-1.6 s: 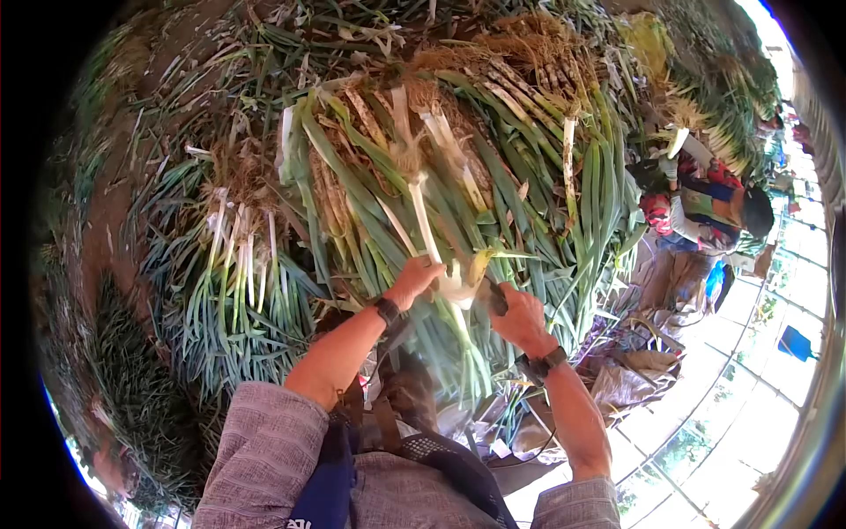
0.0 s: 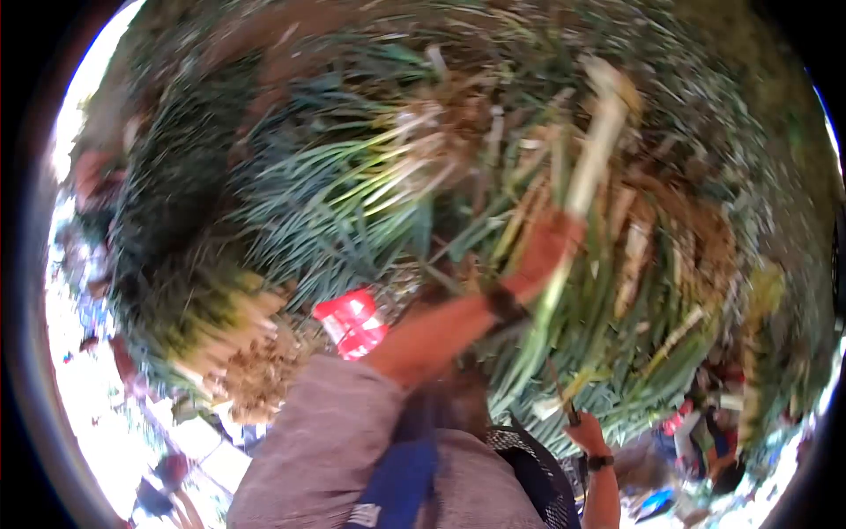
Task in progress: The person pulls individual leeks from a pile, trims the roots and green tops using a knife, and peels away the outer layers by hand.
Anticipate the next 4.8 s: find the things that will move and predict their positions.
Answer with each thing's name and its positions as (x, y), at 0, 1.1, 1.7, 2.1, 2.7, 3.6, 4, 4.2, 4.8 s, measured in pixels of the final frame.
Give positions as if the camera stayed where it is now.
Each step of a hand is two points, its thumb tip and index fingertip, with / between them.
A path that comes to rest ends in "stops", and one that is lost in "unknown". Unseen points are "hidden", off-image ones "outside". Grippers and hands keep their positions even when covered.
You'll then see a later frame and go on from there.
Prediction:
knife with dark handle and muddy blade: (572, 414) (548, 329) (563, 334) (560, 330) (532, 325) (533, 345) (491, 331) (585, 358) (485, 356)
peeled leek leaf with white sheath: (568, 390) (564, 320) (573, 330) (561, 346) (552, 372) (541, 351) (514, 339) (583, 328) (505, 359)
small red stool: (352, 323) (352, 323) (352, 323) (348, 332) (317, 332) hidden hidden hidden hidden
left hand: (571, 224)/(577, 224) (503, 265)/(504, 258) (482, 289)/(473, 296) (400, 342)/(402, 340) (404, 325)/(404, 320) (425, 338)/(427, 337) (501, 250)/(504, 255) (518, 248)/(519, 246) (501, 318)/(494, 318)
right hand: (562, 421)/(573, 416) (536, 334)/(541, 338) (556, 336)/(568, 333) (551, 352)/(561, 346) (545, 352)/(556, 341) (527, 357)/(542, 357) (487, 342)/(501, 345) (561, 356)/(565, 360) (476, 367)/(490, 368)

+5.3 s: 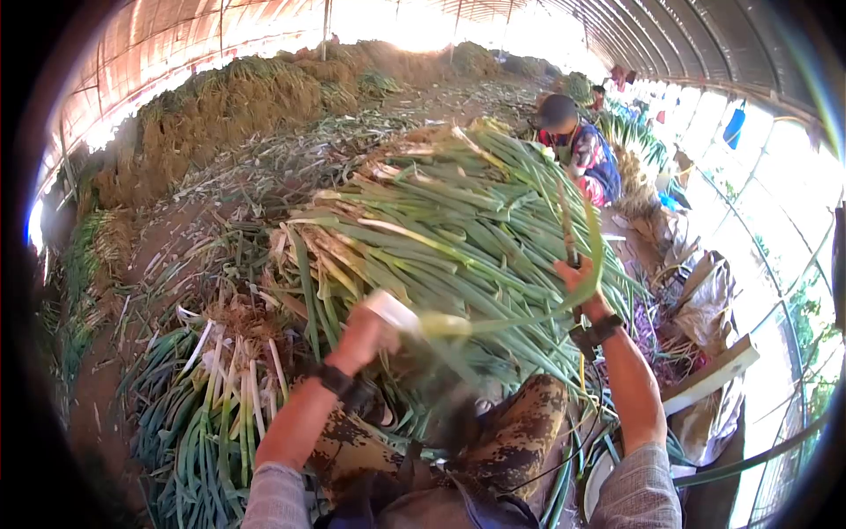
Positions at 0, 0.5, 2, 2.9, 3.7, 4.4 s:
knife with dark handle and muddy blade: (570, 241) (484, 303) (438, 355) (421, 336) (410, 331) (403, 350)
thick leek with roots: hidden hidden (373, 314) (379, 316) (351, 306) (341, 318)
left hand: (387, 307)/(398, 306) (277, 264)/(281, 265) (371, 320)/(376, 313) (376, 325)/(383, 333) (354, 307)/(347, 312) (340, 318)/(347, 314)
right hand: (556, 259)/(562, 266) (508, 330)/(520, 322) (462, 372)/(470, 358) (440, 351)/(445, 335) (432, 353)/(436, 337) (428, 360)/(432, 344)

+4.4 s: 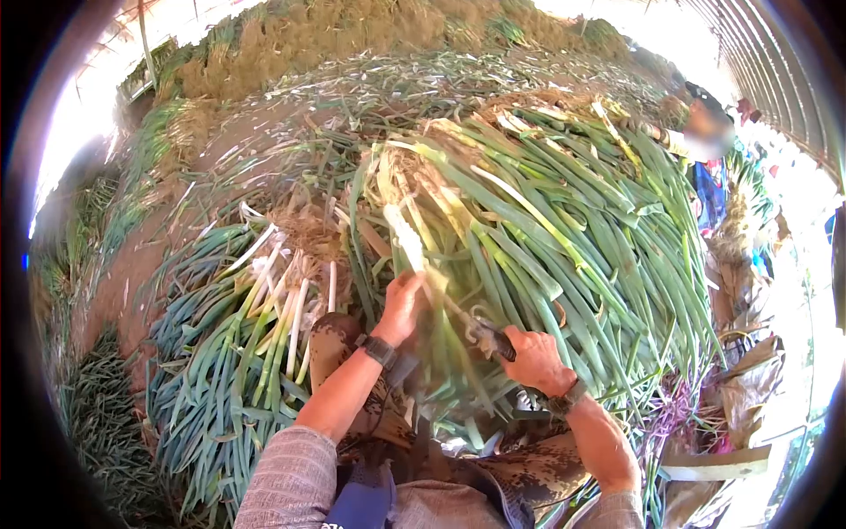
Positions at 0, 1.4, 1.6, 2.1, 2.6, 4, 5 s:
knife with dark handle and muddy blade: (478, 331) (470, 330) (480, 317) (488, 307) (496, 320) (473, 326) (449, 302)
thick leek with roots: (420, 271) (339, 272) (209, 191) hidden hidden hidden hidden
leek with loose papery skin: hidden hidden hidden (422, 230) (435, 251) (451, 331) (444, 347)
left hand: (420, 272)/(429, 269) (291, 200)/(301, 208) (190, 110)/(196, 125) (393, 237)/(392, 245) (437, 249)/(436, 250) (459, 350)/(465, 345) (457, 378)/(461, 375)
right hand: (501, 351)/(511, 335) (506, 348)/(506, 330) (504, 343)/(510, 319) (512, 335)/(518, 322) (519, 346)/(528, 334) (493, 347)/(505, 335) (467, 311)/(473, 303)

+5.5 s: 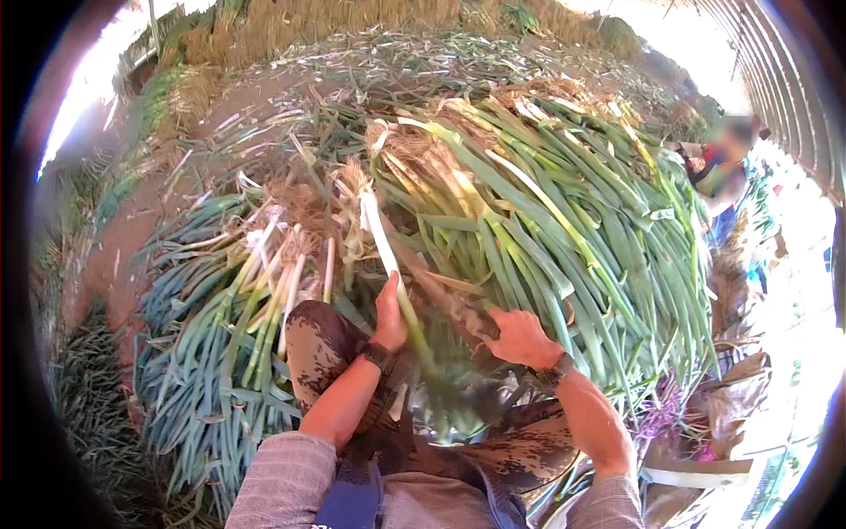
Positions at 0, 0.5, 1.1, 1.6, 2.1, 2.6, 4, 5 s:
knife with dark handle and muddy blade: (463, 312) (487, 278) (471, 297) (450, 284) (454, 280) (453, 304) (547, 254) (502, 265)
leek with loose papery skin: (403, 302) (442, 286) (422, 315) (414, 315) (413, 310) (386, 282) hidden hidden
leek with broad green leaves: hidden hidden hidden hidden hidden hidden (465, 208) (479, 305)
long loose green leek leaf: (482, 172) (482, 172) (482, 172) (482, 172) (482, 172) (482, 172) (482, 172) (445, 232)
left hand: (394, 271)/(407, 276) (445, 277)/(446, 275) (397, 262)/(421, 298) (388, 261)/(415, 300) (387, 264)/(416, 289) (351, 238)/(379, 249) (471, 196)/(455, 194) (489, 301)/(486, 304)
right hand: (486, 330)/(494, 314) (496, 299)/(508, 286) (492, 317)/(502, 298) (487, 314)/(496, 297) (480, 309)/(488, 293) (478, 330)/(481, 304) (566, 274)/(575, 271) (525, 276)/(529, 269)

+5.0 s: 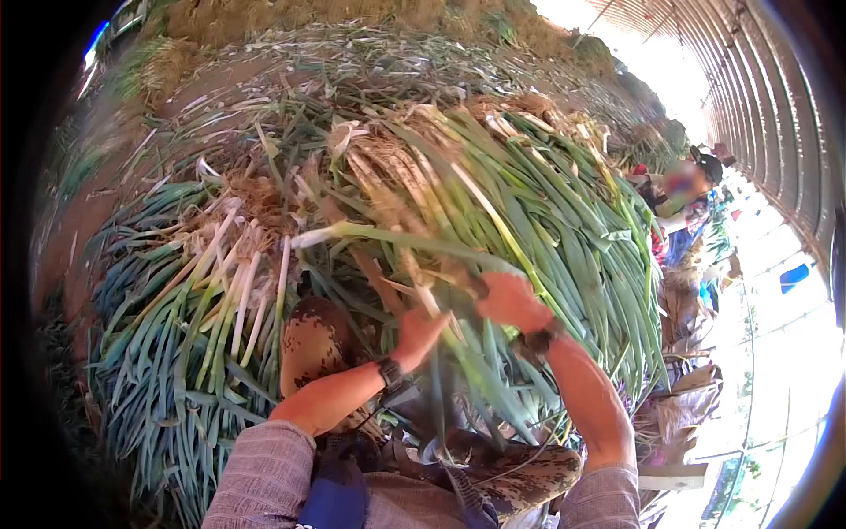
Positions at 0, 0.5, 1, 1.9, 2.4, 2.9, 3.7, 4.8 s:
knife with dark handle and muddy blade: (463, 278) (460, 326) (456, 325) (441, 313) (445, 303) (518, 286) (530, 318) (514, 311)
leek with broad green leaves: (436, 315) (413, 291) (421, 316) (403, 309) (392, 306) (312, 227) hidden hidden
long loose green leek leaf: (403, 239) (405, 280) (393, 237) hidden hidden hidden hidden hidden
leek with bushy roots: hidden hidden hidden hidden hidden hidden (470, 212) (431, 210)
left hand: (446, 311)/(443, 314) (414, 289)/(419, 286) (426, 302)/(422, 297) (405, 292)/(417, 311) (370, 270)/(397, 322) (272, 159)/(313, 169) (464, 215)/(453, 226) (442, 183)/(438, 179)
right hand: (485, 291)/(489, 284) (485, 356)/(492, 345) (478, 343)/(483, 327) (469, 328)/(476, 313) (472, 321)/(481, 305) (528, 317)/(539, 313) (540, 349)/(545, 345) (524, 340)/(531, 327)

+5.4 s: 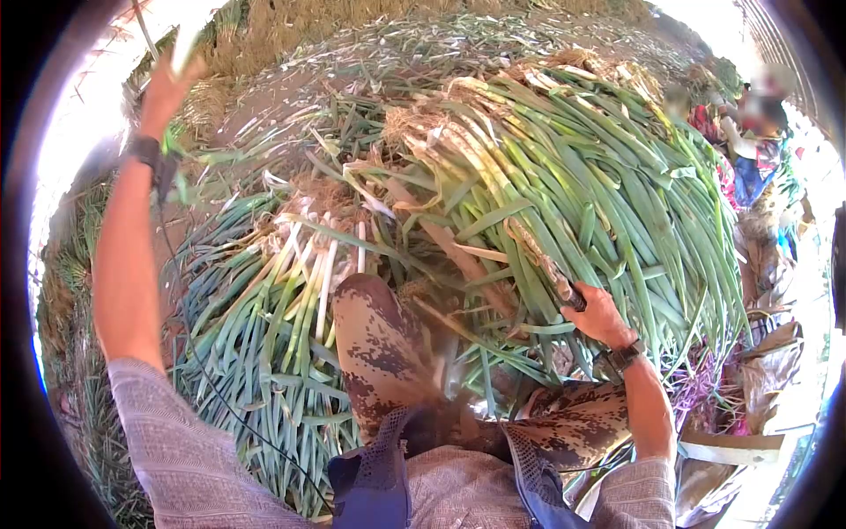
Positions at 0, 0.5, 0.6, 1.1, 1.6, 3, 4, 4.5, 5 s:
knife with dark handle and muddy blade: (545, 267) (542, 279) (541, 286) (545, 303) (543, 303) (540, 291) (568, 262) (579, 271) (576, 273)
slender leek with roots: hidden hidden (446, 313) (457, 331) (465, 314) (421, 254) (552, 227) (550, 241) (528, 200)
left hand: (189, 64)/(169, 58) (450, 270)/(457, 272) (452, 301)/(456, 306) (465, 324)/(462, 327) (472, 315)/(475, 315) (413, 241)/(424, 243) (533, 224)/(527, 215) (550, 254)/(542, 231) (519, 172)/(529, 178)
right hand: (566, 307)/(573, 291) (559, 312)/(566, 299) (559, 317)/(567, 303) (564, 322)/(574, 315) (561, 328)/(569, 316) (559, 323)/(564, 303) (574, 282)/(584, 275) (586, 299)/(595, 288) (585, 299)/(596, 288)

